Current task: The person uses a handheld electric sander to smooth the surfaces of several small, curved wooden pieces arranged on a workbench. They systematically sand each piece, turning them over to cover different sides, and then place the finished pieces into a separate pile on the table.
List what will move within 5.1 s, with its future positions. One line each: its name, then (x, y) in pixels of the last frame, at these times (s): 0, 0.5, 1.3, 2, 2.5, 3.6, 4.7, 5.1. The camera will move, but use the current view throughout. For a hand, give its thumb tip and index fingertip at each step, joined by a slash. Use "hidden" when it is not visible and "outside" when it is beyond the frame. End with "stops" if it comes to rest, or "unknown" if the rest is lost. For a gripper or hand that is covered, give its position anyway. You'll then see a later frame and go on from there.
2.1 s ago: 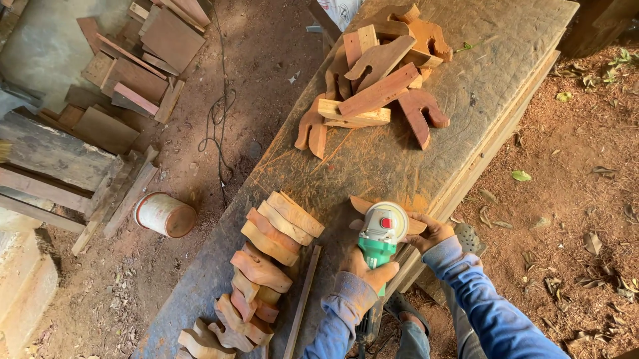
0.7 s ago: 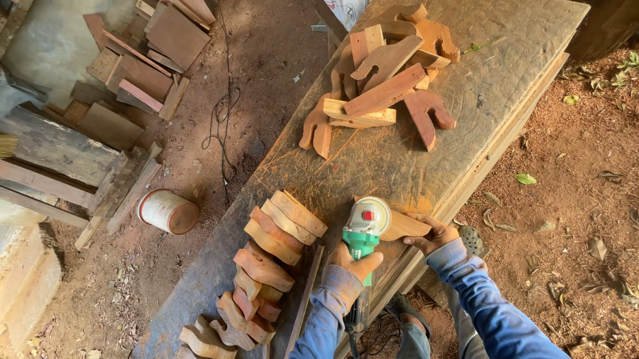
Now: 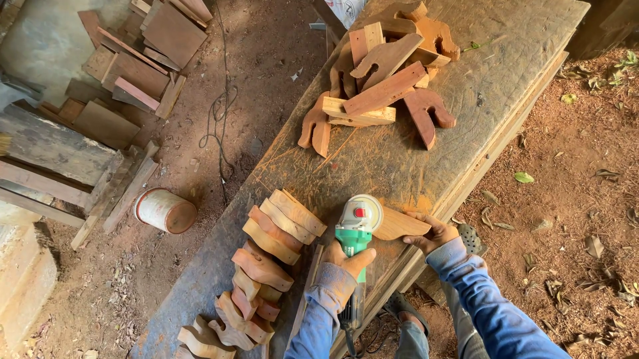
green and silver electric sander: (353, 237) (380, 247) (355, 310) outside (339, 318) (353, 267) (317, 268) (319, 275)
curved notched wooden piece: (393, 222) (394, 218) (390, 223) (396, 238) (407, 241) (416, 237) (399, 241) (397, 216)
left hand: (382, 252)/(361, 247) (396, 267)/(381, 255) (374, 335)/(365, 310) outside/(343, 358) (360, 336)/(351, 321) (367, 287)/(355, 281) (332, 284)/(316, 267) (331, 289)/(325, 286)
right hand: (399, 239)/(408, 211) (406, 242)/(408, 216) (417, 253)/(416, 222) (423, 268)/(406, 231) (417, 252)/(412, 256) (404, 240)/(412, 235) (403, 272)/(410, 248) (406, 192)/(390, 190)

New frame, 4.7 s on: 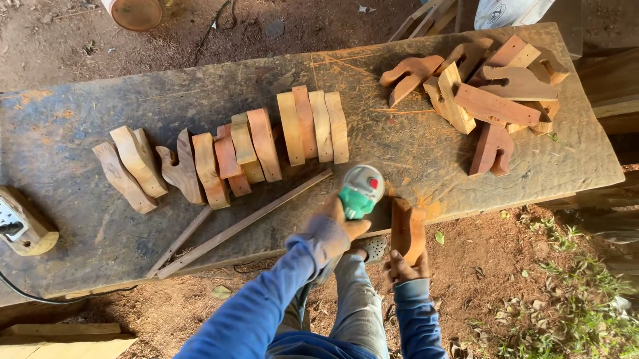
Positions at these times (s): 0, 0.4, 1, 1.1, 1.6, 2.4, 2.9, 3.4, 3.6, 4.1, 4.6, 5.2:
green and silver electric sander: (355, 201) (357, 209) (383, 206) (384, 207) (384, 210) (360, 220) (404, 235) (412, 236) (408, 229) (412, 237) (408, 227) (403, 219)
curved notched wooden piece: (407, 230) (419, 211) (420, 207) (422, 207) (424, 207) (420, 213) (438, 242) (433, 239) (434, 239) (432, 240) stops
left hand: (366, 225)/(349, 199) (370, 230)/(347, 220) (388, 228)/(371, 213) (390, 227)/(371, 212) (385, 230)/(370, 211) (373, 240)/(353, 219) (411, 251)/(389, 233) (411, 256)/(395, 235) (408, 250)/(392, 229) (410, 258)/(397, 232) (414, 250)/(402, 231) (411, 242)/(400, 229)
right hand: (395, 255)/(407, 241) (443, 202)/(436, 190) (434, 188)/(423, 183) (432, 187)/(421, 180) (435, 188)/(422, 181) (439, 203)/(441, 197) (429, 249)/(453, 240) (425, 249)/(450, 241) (424, 249)/(450, 241) (421, 251)/(448, 242) (432, 257)/(450, 245) (426, 257)/(447, 246)

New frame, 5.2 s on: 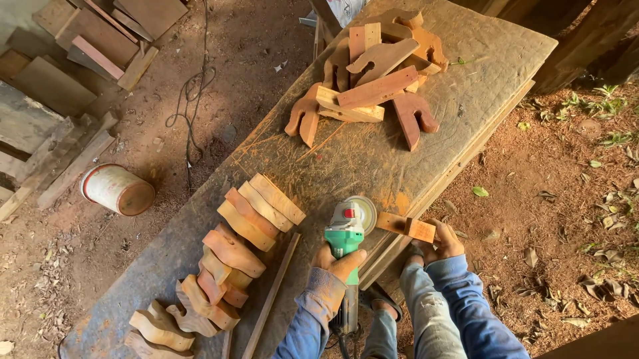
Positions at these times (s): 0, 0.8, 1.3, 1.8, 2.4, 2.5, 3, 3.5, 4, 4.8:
green and silver electric sander: (344, 239) (372, 250) (364, 247) (346, 241) (350, 241) (347, 241) (352, 244) (360, 248) (370, 252) (354, 244)
left hand: (360, 256)/(351, 247) (382, 269)/(358, 252) (380, 264)/(361, 252) (362, 256)/(351, 247) (371, 252)/(355, 250) (366, 249)/(352, 249) (368, 262)/(356, 252) (377, 263)/(358, 250) (381, 272)/(361, 255) (371, 261)/(355, 250)

